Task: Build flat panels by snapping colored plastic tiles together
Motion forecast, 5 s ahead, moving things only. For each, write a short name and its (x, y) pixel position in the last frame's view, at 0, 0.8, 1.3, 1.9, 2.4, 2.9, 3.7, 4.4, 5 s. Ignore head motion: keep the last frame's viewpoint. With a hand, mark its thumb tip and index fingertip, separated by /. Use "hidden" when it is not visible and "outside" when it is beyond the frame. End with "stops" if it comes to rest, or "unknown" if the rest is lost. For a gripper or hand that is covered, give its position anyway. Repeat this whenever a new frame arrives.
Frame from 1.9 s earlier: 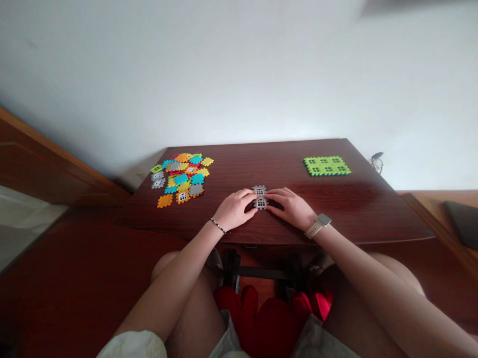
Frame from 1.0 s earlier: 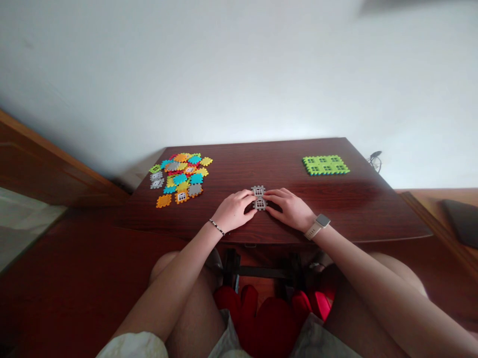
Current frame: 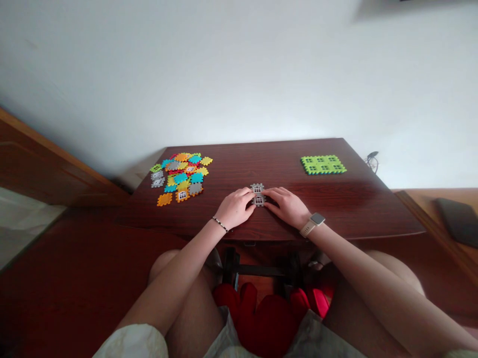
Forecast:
gray tile with white window: (257, 188) (257, 188) (256, 187) (258, 185) (262, 179) (259, 175) (258, 181) (258, 185) (261, 181)
left hand: (254, 204)/(259, 199) (254, 206)/(258, 189) (248, 202)/(252, 189) (252, 201)/(252, 190) (257, 191)/(256, 189) (256, 186)/(256, 188) (262, 186)/(263, 192) (253, 176)/(262, 194) (262, 182)/(261, 185)
right hand: (265, 203)/(258, 196) (266, 204)/(261, 189) (264, 203)/(264, 191) (267, 203)/(264, 191) (271, 195)/(271, 185) (268, 197)/(267, 185) (265, 199)/(259, 184) (264, 204)/(256, 191) (272, 192)/(268, 186)

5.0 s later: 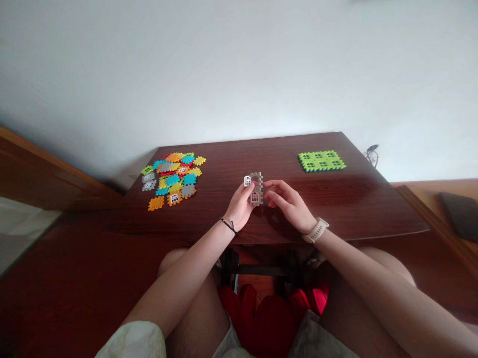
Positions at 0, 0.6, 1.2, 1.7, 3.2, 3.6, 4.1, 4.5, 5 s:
gray tile with white window: (255, 198) (260, 198) (261, 198) (263, 197) (264, 194) (267, 197) (269, 199) (270, 201) (275, 202)
gray tile with white window: (255, 181) (261, 182) (260, 181) (260, 179) (259, 177) (262, 179) (262, 179) (263, 181) (266, 182)
left hand: (256, 182)/(256, 185) (251, 177)/(262, 185) (259, 184)/(260, 186) (259, 189)/(258, 189) (259, 186)/(256, 187) (260, 188)/(262, 188) (260, 191)/(263, 190) (262, 193)/(268, 189) (264, 195)/(271, 191)

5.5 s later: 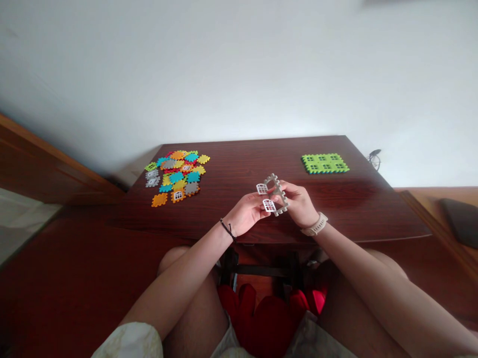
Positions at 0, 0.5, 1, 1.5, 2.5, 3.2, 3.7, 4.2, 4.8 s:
gray tile with white window: (278, 204) (279, 202) (270, 195) (257, 200) (253, 201) (255, 201) hidden hidden hidden
gray tile with white window: (271, 185) (269, 184) (260, 179) (254, 185) (250, 189) (249, 190) hidden hidden hidden
left hand: (271, 197)/(274, 196) (269, 196)/(273, 191) (263, 190)/(264, 190) (256, 192)/(252, 196) (238, 194)/(240, 193) (255, 216)/(251, 179) (258, 212)/(254, 174) (254, 198)/(260, 173) (257, 197)/(259, 173)
right hand: (271, 197)/(271, 198) (270, 197)/(269, 191) (267, 195)/(265, 178) (275, 188)/(279, 174) (276, 195)/(273, 185) (261, 189)/(257, 177) (194, 192)/(181, 172) (196, 192)/(184, 175) (199, 193)/(190, 177)

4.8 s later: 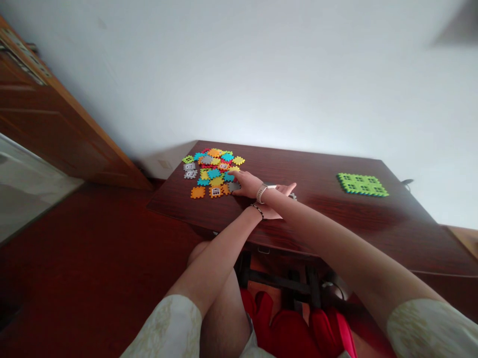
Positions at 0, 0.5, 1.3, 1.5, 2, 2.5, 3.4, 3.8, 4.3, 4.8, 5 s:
plain gray tile: (234, 186) (238, 186) (309, 207) (311, 210) (308, 211) stops
right hand: (234, 192)/(227, 175) (240, 196)/(235, 163) (308, 214)/(307, 203) (311, 216)/(307, 207) (307, 216)/(303, 210) (307, 216)/(301, 211) (305, 219)/(296, 214) (309, 218)/(302, 209) (321, 216)/(313, 217) (319, 220)/(307, 216) (317, 220)/(306, 215)

